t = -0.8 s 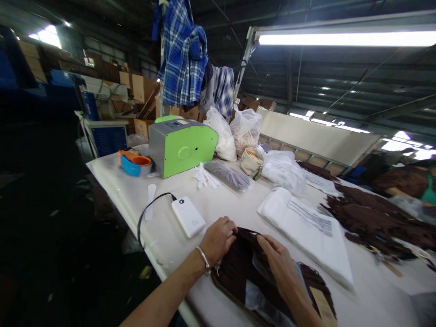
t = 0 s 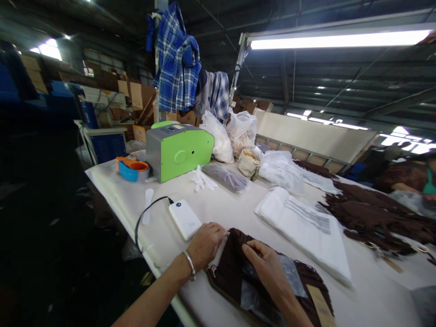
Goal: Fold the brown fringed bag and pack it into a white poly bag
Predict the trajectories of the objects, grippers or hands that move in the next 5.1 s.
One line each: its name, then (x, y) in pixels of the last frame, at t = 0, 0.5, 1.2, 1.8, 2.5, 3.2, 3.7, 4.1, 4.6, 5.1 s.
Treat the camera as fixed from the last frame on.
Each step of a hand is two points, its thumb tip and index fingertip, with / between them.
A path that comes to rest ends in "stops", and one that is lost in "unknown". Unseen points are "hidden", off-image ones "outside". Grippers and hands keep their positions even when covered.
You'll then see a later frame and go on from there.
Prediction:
brown fringed bag: (266, 283) (268, 285) (268, 287) (273, 292) (282, 292) (284, 298) (283, 297) (277, 280) (277, 280) (276, 289)
small translucent plastic packet: (286, 274) (286, 274) (286, 274) (286, 274) (286, 274) (280, 276) (282, 274) (292, 307) (274, 311) (243, 244)
left hand: (222, 239)/(230, 237) (235, 250)/(235, 252) (236, 256)/(237, 249) (242, 293)/(242, 258) (235, 285)/(239, 251) (257, 268)/(260, 251) (265, 267)/(264, 266) (278, 293)/(277, 296) (270, 296)/(272, 280) (237, 232)/(242, 229)
right hand: (244, 244)/(243, 254) (241, 254)/(242, 244) (244, 253)/(244, 254) (243, 263)/(237, 263) (256, 264)/(249, 245) (309, 264)/(299, 250) (299, 273)/(293, 253) (306, 287)/(297, 254) (302, 323)/(299, 325) (306, 262)/(305, 266)

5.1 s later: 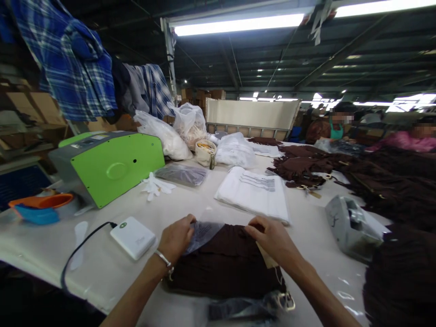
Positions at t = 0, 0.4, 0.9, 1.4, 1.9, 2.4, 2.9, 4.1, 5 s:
brown fringed bag: (225, 263) (224, 261) (233, 263) (237, 264) (241, 265) (239, 263) (239, 268) (234, 265) (234, 263)
left hand: (191, 227)/(196, 222) (201, 223)/(207, 216) (235, 248)/(236, 247) (259, 262)/(258, 251) (257, 241)/(257, 244) (285, 242)/(283, 225) (260, 262)/(258, 248) (256, 217)/(256, 221) (258, 216)/(258, 221)
right hand: (247, 227)/(249, 230) (246, 231)/(246, 231) (273, 242)/(261, 228) (296, 233)/(286, 224) (296, 223)/(295, 231) (293, 222)/(293, 232) (280, 229)/(280, 239) (261, 251)/(253, 248) (248, 229)/(238, 222)

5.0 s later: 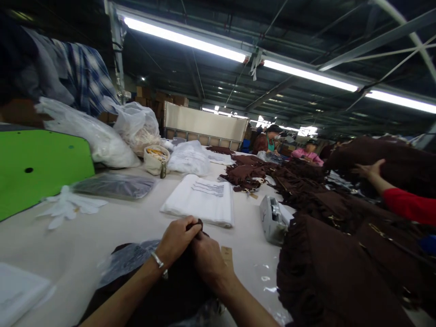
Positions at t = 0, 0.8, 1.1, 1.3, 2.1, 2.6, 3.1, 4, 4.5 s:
brown fringed bag: (170, 286) (160, 297) (161, 294) (160, 295) (158, 288) (159, 294) (167, 288) (166, 289) (171, 286)
left hand: (201, 225)/(202, 231) (204, 228)/(205, 230) (204, 229)/(205, 232) (203, 227)/(203, 229) (211, 265)/(207, 267) (178, 294)/(179, 291) (140, 278)/(141, 282) (190, 281)/(189, 274) (186, 232)/(188, 241)
right hand: (193, 242)/(183, 236) (185, 276)/(169, 262) (179, 261)/(172, 260) (175, 271)/(169, 266) (234, 258)/(231, 256) (195, 277)/(193, 252) (204, 279)/(200, 262) (211, 233)/(208, 228) (210, 238)/(206, 240)

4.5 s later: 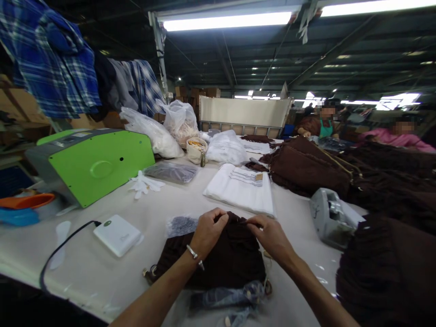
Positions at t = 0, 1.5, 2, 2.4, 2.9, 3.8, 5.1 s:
brown fringed bag: (217, 256) (207, 256) (210, 258) (208, 258) (205, 265) (208, 261) (209, 257)
small translucent plastic packet: (183, 226) (183, 226) (183, 226) (183, 226) (176, 230) (213, 232) (208, 244)
left hand: (227, 214)/(229, 222) (246, 271)/(250, 264) (188, 249)/(195, 242) (185, 243)/(186, 245) (179, 266)/(184, 260) (166, 247)/(174, 242) (196, 241)/(197, 243)
right hand: (250, 224)/(245, 224) (252, 248)/(243, 239) (229, 275)/(225, 244) (219, 276)/(217, 248) (197, 229)/(195, 234) (221, 227)/(225, 232) (227, 256)/(224, 262)

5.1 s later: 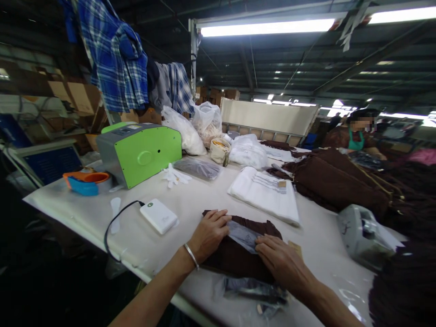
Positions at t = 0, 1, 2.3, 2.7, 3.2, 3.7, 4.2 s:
small translucent plastic packet: (243, 236) (252, 243) (248, 238) (251, 236) (245, 251) (253, 254) (255, 254)
plastic-wrapped bag strap: (253, 289) (246, 282) (256, 263) stops
brown cardboard hang tag: (295, 250) (295, 250) (295, 250) (295, 250) (295, 251) (295, 253) (304, 243)
left hand: (229, 232)/(229, 234) (246, 262)/(251, 237) (232, 229)/(233, 217) (233, 220)/(233, 221) (224, 237)/(228, 225) (248, 275)/(258, 248) (247, 278)/(260, 250)
right hand: (260, 251)/(256, 255) (258, 289)/(250, 284) (268, 230)/(267, 227) (267, 230)/(270, 234) (270, 248)/(267, 238) (294, 255)/(297, 246) (306, 232)/(302, 233)

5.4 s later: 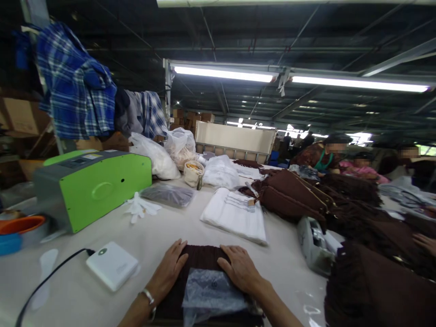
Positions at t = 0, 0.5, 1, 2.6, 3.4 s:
brown fringed bag: (206, 282) (227, 256) stops
left hand: (184, 253)/(186, 242) (201, 236)/(207, 223) (222, 222)/(224, 224) (236, 223)/(235, 221) (236, 220)/(236, 222)
right hand: (219, 257)/(219, 246) (244, 248)/(242, 237) (253, 234)/(246, 234) unknown

